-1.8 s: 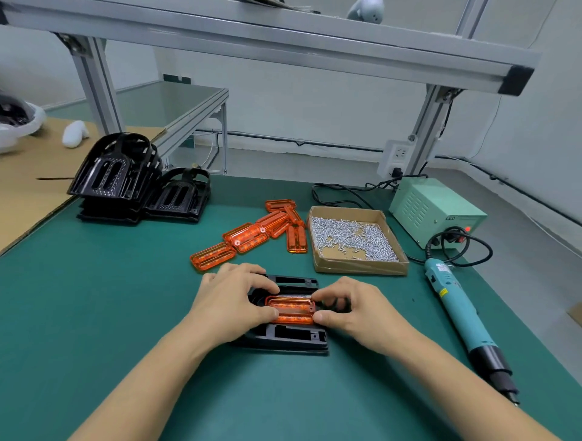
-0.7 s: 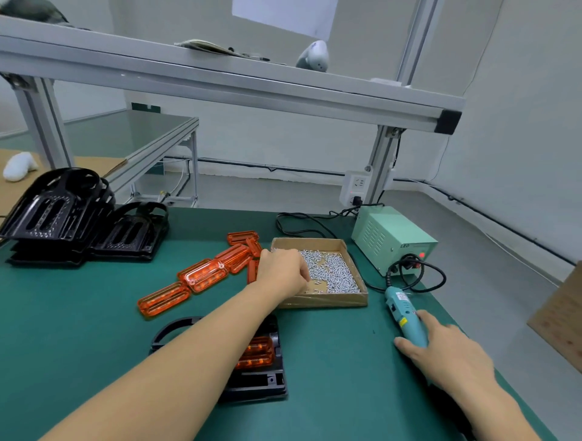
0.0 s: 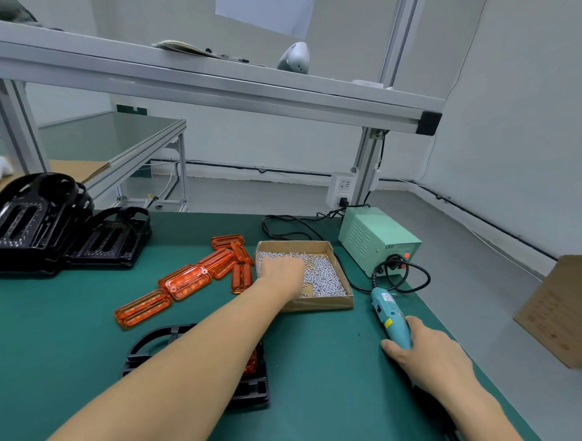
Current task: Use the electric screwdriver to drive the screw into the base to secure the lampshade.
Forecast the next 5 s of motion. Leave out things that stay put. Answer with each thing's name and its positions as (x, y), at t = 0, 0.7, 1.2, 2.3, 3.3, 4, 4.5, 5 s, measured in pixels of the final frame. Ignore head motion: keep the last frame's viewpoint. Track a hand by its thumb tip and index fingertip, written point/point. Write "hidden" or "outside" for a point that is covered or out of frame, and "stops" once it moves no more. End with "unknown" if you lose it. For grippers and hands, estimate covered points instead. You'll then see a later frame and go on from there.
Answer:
black plastic base: (238, 382) (238, 382) (238, 382) (238, 382) (216, 388) (214, 390) stops
orange lampshade: (251, 362) (251, 362) (251, 362) (251, 362) (239, 362) stops
teal electric screwdriver: (405, 346) (423, 301) (378, 242) (348, 249) (288, 257) (261, 258) (240, 257) (247, 258)
small silver screw: hidden (260, 289) (243, 304) (245, 310) (242, 354) (235, 360) stops
left hand: (293, 275)/(295, 276) (260, 294)/(267, 288) (241, 314)/(245, 299) (241, 321)/(240, 305) (212, 351)/(255, 341) stops
right hand: (381, 332)/(401, 320) (399, 291)/(396, 268) (358, 221)/(368, 214) (327, 223)/(342, 210) (266, 254)/(278, 237) (247, 257)/(255, 240) (231, 262)/(237, 242) (234, 265)/(245, 247)

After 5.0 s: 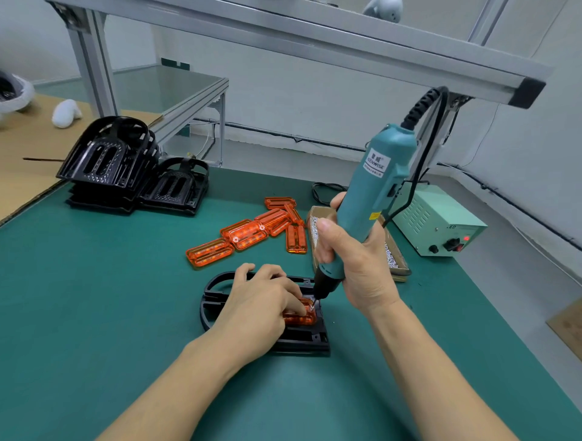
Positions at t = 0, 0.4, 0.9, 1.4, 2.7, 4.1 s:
black plastic base: (284, 332) (286, 331) (286, 331) (278, 322) stops
teal electric screwdriver: (366, 207) (368, 209) (394, 205) (465, 241) (470, 244) (440, 211)
left hand: (274, 299)/(314, 299) (277, 300)/(315, 298) (282, 299)/(314, 299) (315, 255)/(328, 254) (345, 243)/(340, 248) (287, 265)/(294, 258)
right hand: (318, 219)/(329, 204) (317, 226)/(325, 210) (341, 213)/(354, 195) (413, 225)/(432, 220) (420, 228)/(437, 224) (398, 184)/(418, 180)

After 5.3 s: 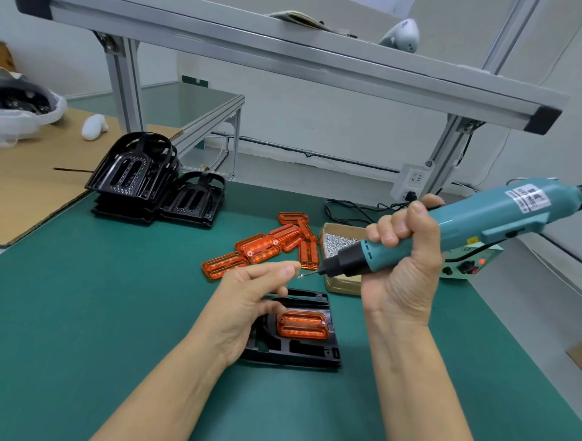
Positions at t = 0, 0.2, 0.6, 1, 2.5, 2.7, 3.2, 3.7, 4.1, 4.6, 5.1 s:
teal electric screwdriver: (455, 227) (442, 220) (360, 230) (335, 227) (321, 232) (322, 230) (346, 233) (499, 261) (575, 313) (543, 366) (497, 355)
small silver screw: (301, 275) (303, 285) (284, 317) (282, 317) (279, 322) hidden hidden hidden hidden hidden hidden
left hand: (296, 271)/(304, 267) (260, 254)/(270, 246) (269, 289)/(277, 279) (267, 290)/(276, 278) (268, 290)/(277, 278) (268, 290)/(277, 277) (268, 289)/(277, 276) (268, 290)/(279, 279) stops
right hand: (403, 206)/(420, 199) (388, 205)/(405, 197) (321, 225)/(333, 214) (304, 226)/(314, 214) (287, 238)/(297, 224) (285, 239)/(294, 222) (301, 231)/(314, 218) (468, 228)/(465, 242) (542, 275)/(549, 292) (495, 330)/(516, 355) (456, 327)/(490, 347)

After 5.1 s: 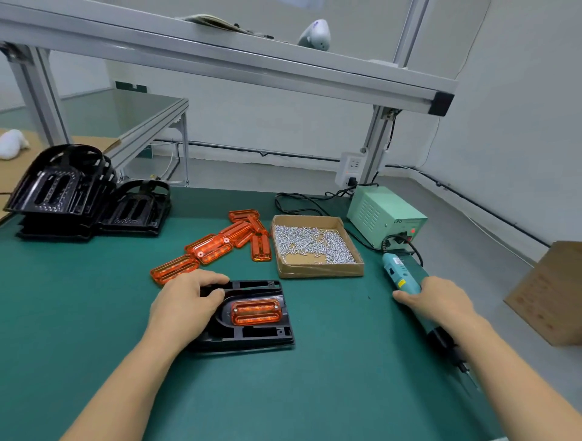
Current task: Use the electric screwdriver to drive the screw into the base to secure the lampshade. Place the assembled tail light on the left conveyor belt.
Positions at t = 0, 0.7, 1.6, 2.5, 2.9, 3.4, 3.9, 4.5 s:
black plastic base: (236, 318) (234, 319) (237, 319) (230, 317) (146, 319) outside outside outside
orange lampshade: (256, 313) (256, 313) (256, 313) (254, 312) (180, 309) (2, 345) outside outside
teal electric screwdriver: (420, 305) (413, 302) (374, 290) (374, 290) hidden hidden hidden hidden
left hand: (220, 287)/(230, 277) (220, 286)/(230, 275) (218, 283)/(227, 269) (201, 350)/(177, 273) (110, 369)/(82, 281) outside outside outside
right hand: (395, 290)/(423, 301) (391, 288)/(418, 300) (287, 323)/(290, 257) (261, 358)/(261, 266) (189, 355)/(190, 253) (10, 403)/(24, 272) outside outside

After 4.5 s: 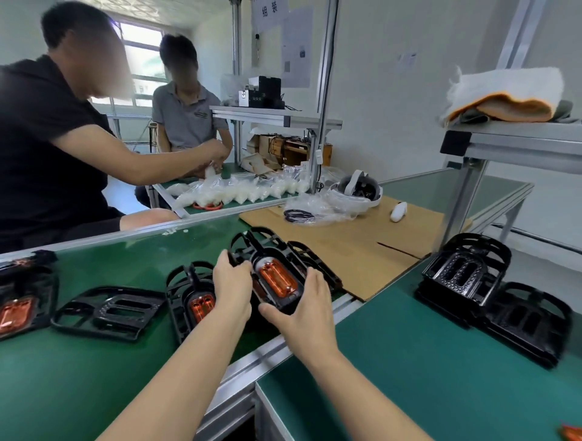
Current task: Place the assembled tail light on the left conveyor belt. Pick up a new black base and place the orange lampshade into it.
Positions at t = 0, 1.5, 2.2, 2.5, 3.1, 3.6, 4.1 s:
orange lampshade: (276, 277) (264, 281) (266, 281) (266, 281) hidden hidden hidden
black plastic base: (526, 321) (526, 321) (526, 321) (526, 321) (537, 319) (544, 336) (552, 350)
left hand: (247, 261)/(230, 249) (238, 269)/(225, 243) (349, 309)/(346, 270) (431, 351)/(434, 308) (537, 355)/(550, 327) (559, 370)/outside (562, 384)/(573, 381)
right hand: (260, 301)/(312, 260) (277, 309)/(287, 268) (407, 368)/(425, 320) (549, 438)/outside outside outside outside

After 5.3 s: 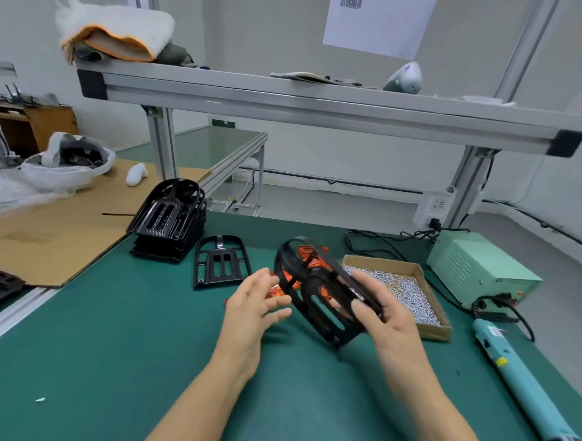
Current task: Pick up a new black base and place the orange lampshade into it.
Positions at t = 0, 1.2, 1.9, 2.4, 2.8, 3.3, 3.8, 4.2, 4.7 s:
black plastic base: (323, 293) (306, 352) (305, 353) (320, 367) stops
orange lampshade: (275, 291) (275, 291) (245, 295) (331, 312) (335, 307) (333, 326) (330, 342) (333, 351) (333, 353)
left hand: (269, 273)/(276, 269) (267, 340)/(279, 312) (250, 300)/(240, 264) (331, 331)/(326, 265) (335, 328)/(321, 263) (325, 342)/(318, 279) (308, 351)/(312, 292) (312, 346)/(323, 304) (322, 343)/(329, 319)
right hand: (350, 305)/(347, 276) (317, 400)/(316, 309) (301, 406)/(310, 313) (337, 320)/(341, 286) (347, 328)/(348, 292) (340, 348)/(343, 314) (341, 355)/(342, 326) (341, 362)/(340, 334) (340, 361)/(342, 330)

